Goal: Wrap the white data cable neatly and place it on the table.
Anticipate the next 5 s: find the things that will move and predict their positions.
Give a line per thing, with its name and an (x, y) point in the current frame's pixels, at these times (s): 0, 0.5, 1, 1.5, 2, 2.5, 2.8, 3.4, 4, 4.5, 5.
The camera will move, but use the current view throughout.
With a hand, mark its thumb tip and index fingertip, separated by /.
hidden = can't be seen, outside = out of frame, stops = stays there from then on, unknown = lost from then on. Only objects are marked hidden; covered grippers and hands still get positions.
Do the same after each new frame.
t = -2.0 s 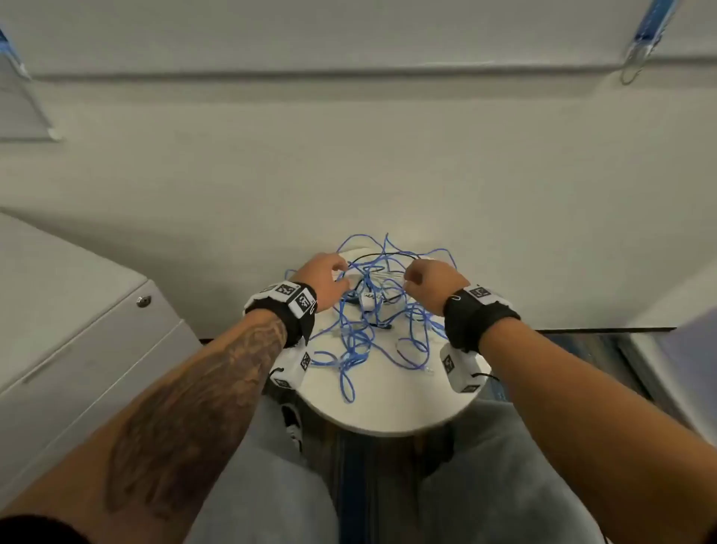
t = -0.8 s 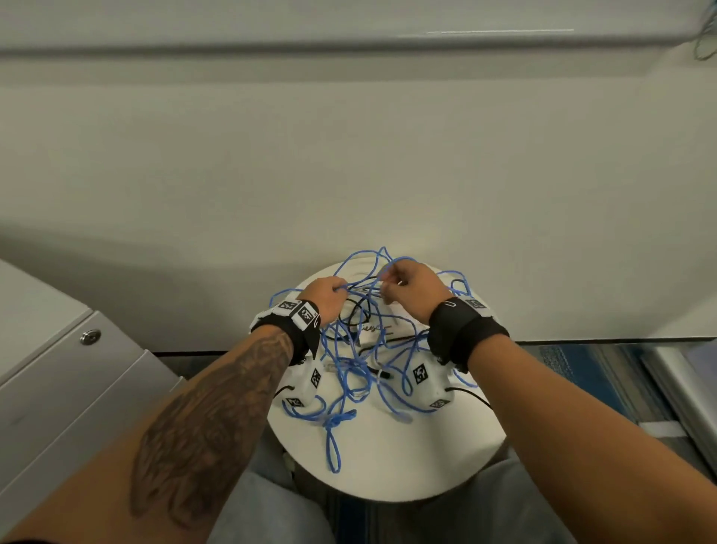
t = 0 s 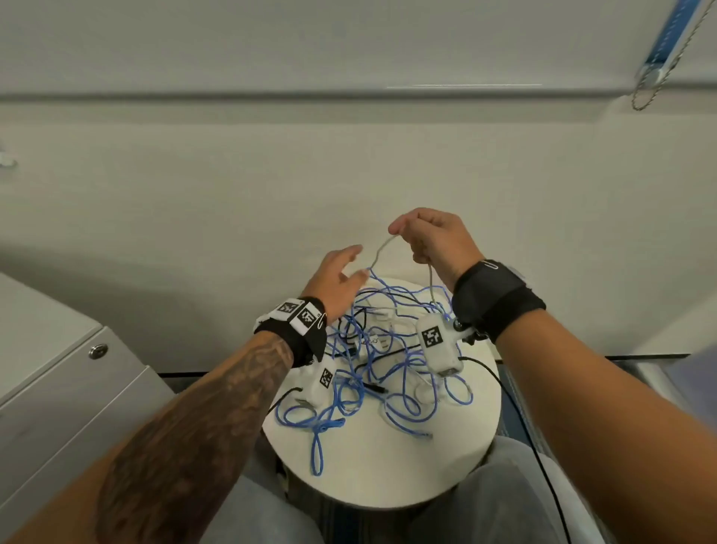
white data cable: (392, 238) (373, 202) (367, 213) (478, 71) (372, 218) (419, 184) (391, 248) (416, 267) (364, 385) (377, 374) (389, 381)
left hand: (364, 269)/(363, 249) (363, 264)/(372, 272) (359, 278)/(371, 259) (399, 319)/(408, 326) (384, 241)/(395, 249) (369, 300)/(367, 291) (382, 264)/(401, 267) (331, 341)/(344, 351) (333, 300)/(343, 288) (361, 360)/(377, 360) (388, 373)/(411, 380)
right hand: (406, 232)/(391, 234) (407, 217)/(412, 209) (378, 272)/(378, 290) (453, 102)/(451, 123) (392, 227)/(398, 242) (444, 145)/(451, 178) (397, 288)/(409, 322) (451, 265)/(451, 291) (371, 382)/(386, 399) (400, 375)/(400, 386) (403, 338)/(395, 350)

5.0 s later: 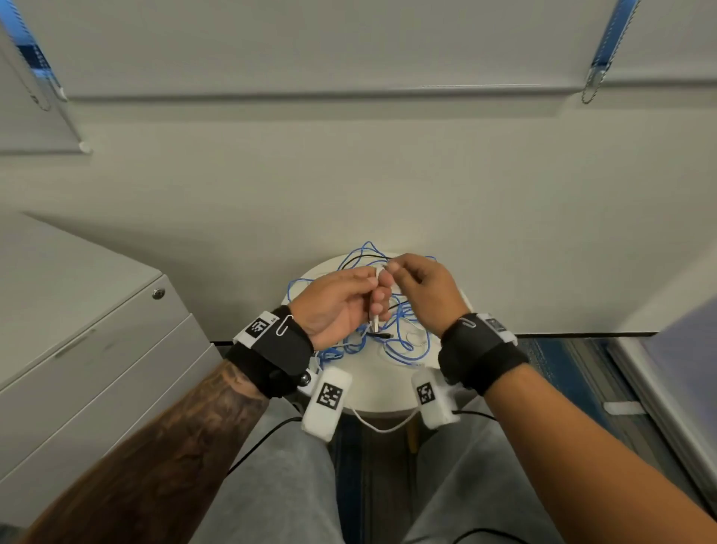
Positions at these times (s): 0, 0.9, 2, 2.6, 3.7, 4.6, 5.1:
white data cable: (378, 292) (368, 292) (372, 295) (335, 309) (325, 304) (355, 319) (359, 322)
left hand: (376, 282)/(391, 283) (366, 295)/(385, 295) (365, 300)/(380, 302) (327, 292)/(338, 289) (316, 291)/(328, 289) (345, 299)/(359, 309) (343, 304)/(352, 316)
right hand: (389, 265)/(384, 275) (380, 265)/(383, 276) (392, 268)/(388, 279) (349, 329)/(352, 340) (341, 322)/(347, 339) (362, 309)/(367, 325) (374, 311)/(365, 307)

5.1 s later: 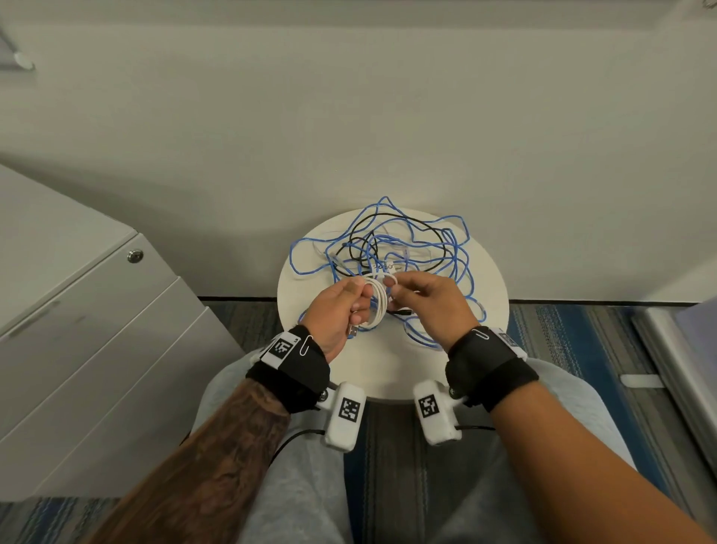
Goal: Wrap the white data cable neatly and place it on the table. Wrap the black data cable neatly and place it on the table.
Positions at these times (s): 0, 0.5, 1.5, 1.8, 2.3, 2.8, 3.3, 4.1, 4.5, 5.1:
white data cable: (375, 302) (376, 298) (381, 306) (389, 311) (386, 308) (378, 306) (378, 304) (350, 288) (297, 282) (289, 286)
black data cable with white charger plug: (383, 241) (383, 241) (383, 241) (383, 241) (383, 241) (383, 241) (383, 241) (383, 241) (383, 241) (363, 222)
left hand: (356, 278)/(367, 295) (360, 279)/(373, 294) (375, 289)/(388, 295) (384, 288)/(391, 297) (379, 294)/(392, 297) (370, 289)/(381, 280) (370, 282)/(378, 280) (339, 275)/(341, 268) (290, 273)/(289, 271) (282, 279)/(283, 283)
right hand: (394, 289)/(383, 283) (378, 293)/(375, 276) (389, 273)/(385, 274) (404, 267)/(396, 277) (419, 268)/(413, 270) (380, 294)/(376, 304) (378, 296)/(379, 305) (366, 271)/(366, 271) (349, 250)/(348, 254) (340, 258)/(337, 257)

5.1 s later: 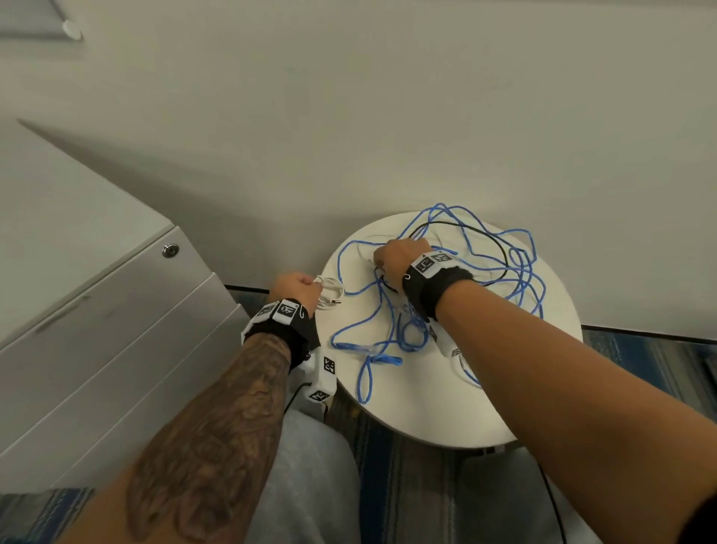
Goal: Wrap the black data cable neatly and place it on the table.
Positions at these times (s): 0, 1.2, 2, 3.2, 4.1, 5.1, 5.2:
black data cable with white charger plug: (431, 238) (480, 195) (583, 149) (566, 68) (510, 194) (603, 350) (580, 354)
left hand: (321, 286)/(321, 290) (447, 217)/(431, 235) (488, 80)/(511, 111) (472, 202)/(469, 191) (469, 209)/(470, 179) (506, 199)/(502, 243) (497, 194)/(511, 235)
right hand: (388, 268)/(383, 266) (474, 157)/(467, 157) (501, 130)/(512, 147) (522, 57)/(506, 80) (524, 142)/(503, 148) (603, 191)/(584, 173) (526, 232)/(511, 236)

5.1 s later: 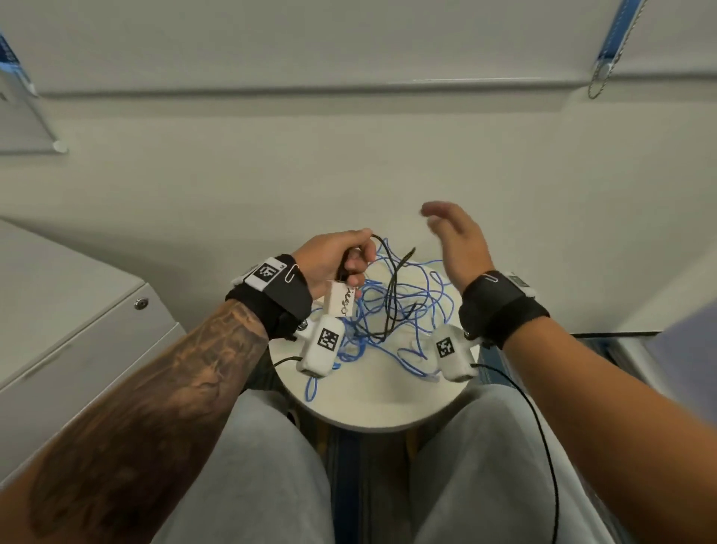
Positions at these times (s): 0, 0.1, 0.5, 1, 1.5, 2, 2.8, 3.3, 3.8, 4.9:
black data cable with white charger plug: (383, 286) (376, 288) (374, 284) (338, 272) (397, 264) (376, 218) (315, 263) (364, 262) (351, 250) (368, 276)
left hand: (371, 231)/(371, 256) (363, 228)/(372, 250) (341, 236)/(351, 236) (297, 214)/(306, 207) (381, 246)/(390, 273) (288, 206)/(292, 218) (249, 214)/(254, 199) (358, 252)/(375, 262) (330, 224)/(342, 216) (363, 252)/(378, 253)
right hand: (431, 221)/(421, 212) (388, 249)/(382, 254) (385, 239)/(387, 256) (357, 309)/(359, 325) (398, 232)/(397, 230) (441, 220)/(447, 230) (385, 301)/(420, 332) (423, 193)/(422, 216) (376, 263)/(377, 278) (385, 236)/(387, 247)

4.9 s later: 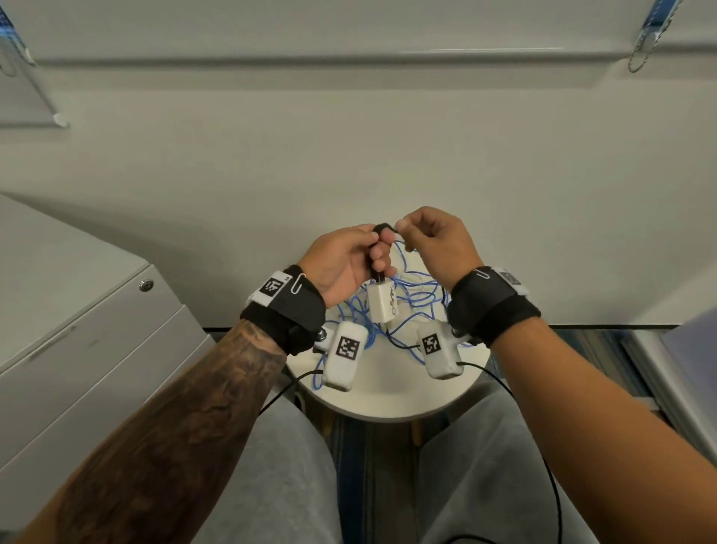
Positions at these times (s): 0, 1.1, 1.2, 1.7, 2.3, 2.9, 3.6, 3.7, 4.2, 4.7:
black data cable with white charger plug: (381, 264) (377, 271) (376, 269) (344, 260) (375, 316) (374, 319) (364, 329) (365, 328) (371, 331) (372, 333)
left hand: (377, 238)/(393, 239) (375, 247)/(394, 256) (365, 236)/(384, 239) (327, 240)/(342, 237) (368, 277)/(375, 292) (363, 286)/(371, 296) (357, 300)/(364, 309) (358, 301)/(365, 311) (371, 301)/(376, 308) (370, 304)/(377, 309)
right hand: (400, 221)/(402, 233) (402, 222)/(396, 234) (395, 240)/(385, 250) (365, 289)/(368, 302) (382, 294)/(379, 305) (379, 302)/(385, 313) (386, 308)/(379, 307) (394, 298)/(385, 297) (396, 301)/(386, 302) (390, 314)/(382, 306)

